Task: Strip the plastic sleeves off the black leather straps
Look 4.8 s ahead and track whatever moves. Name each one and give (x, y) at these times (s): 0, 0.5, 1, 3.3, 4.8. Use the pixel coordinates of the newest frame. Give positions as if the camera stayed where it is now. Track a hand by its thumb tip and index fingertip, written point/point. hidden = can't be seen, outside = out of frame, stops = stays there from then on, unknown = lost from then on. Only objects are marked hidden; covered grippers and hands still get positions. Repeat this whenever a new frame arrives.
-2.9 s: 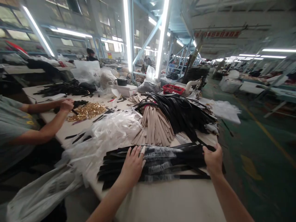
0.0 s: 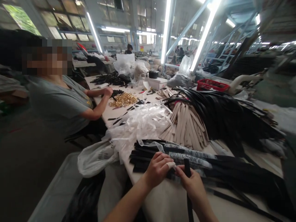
black leather strap: (190, 204) outside outside hidden outside
clear plastic sleeve: (158, 147) (158, 159) (152, 162) hidden (162, 158)
left hand: (170, 166)/(175, 164) (165, 173)/(168, 173) (164, 179)/(169, 182) unknown
right hand: (177, 167)/(176, 170) (176, 188)/(177, 189) (170, 184)/(170, 187) unknown

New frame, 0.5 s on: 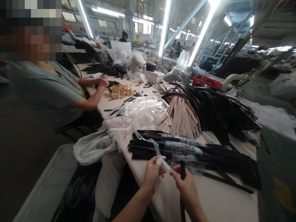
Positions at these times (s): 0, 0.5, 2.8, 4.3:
black leather strap: (183, 204) (184, 212) hidden (178, 201)
clear plastic sleeve: (156, 147) (150, 149) hidden (159, 146)
left hand: (163, 158)/(165, 159) (162, 163)/(166, 165) unknown
right hand: (172, 170)/(173, 171) (167, 167)/(167, 170) unknown

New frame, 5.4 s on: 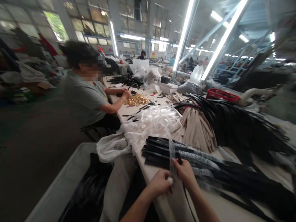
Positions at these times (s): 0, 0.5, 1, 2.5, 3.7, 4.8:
black leather strap: (188, 200) (193, 209) (197, 214) outside outside (195, 220)
clear plastic sleeve: (172, 157) (174, 149) (170, 150) (174, 150) (175, 151) (179, 165)
left hand: (173, 184)/(177, 185) (176, 171)/(176, 173) (177, 170)/(177, 173) (180, 165)/(181, 166) (181, 169)/(183, 169) (192, 191)/(195, 198)
right hand: (174, 159)/(175, 167) (175, 160)/(176, 163) (184, 160)/(181, 165) (182, 180)/(176, 185) (182, 178)/(176, 184) (190, 206)/(184, 213)

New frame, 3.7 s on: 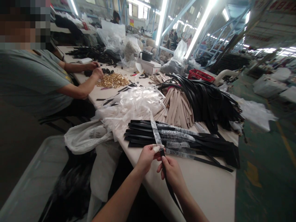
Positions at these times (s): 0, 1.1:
black leather strap: (173, 196) (173, 186)
clear plastic sleeve: (156, 132) (160, 144)
left hand: (162, 147)/(163, 147) (171, 164)/(173, 168)
right hand: (162, 155)/(157, 161) (170, 176)/(164, 182)

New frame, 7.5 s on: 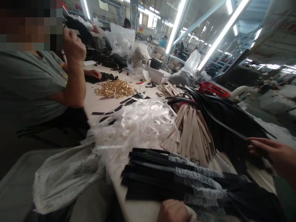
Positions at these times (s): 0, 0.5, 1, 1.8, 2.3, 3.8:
black leather strap: hidden hidden (220, 198) outside outside outside
clear plastic sleeve: hidden hidden (176, 168) (161, 162) (162, 178) (160, 192)
left hand: (192, 217)/(196, 218) (133, 121)/(136, 117) (183, 196)/(193, 188) (176, 202)/(178, 204) (179, 210)/(183, 208) outside/(188, 219)

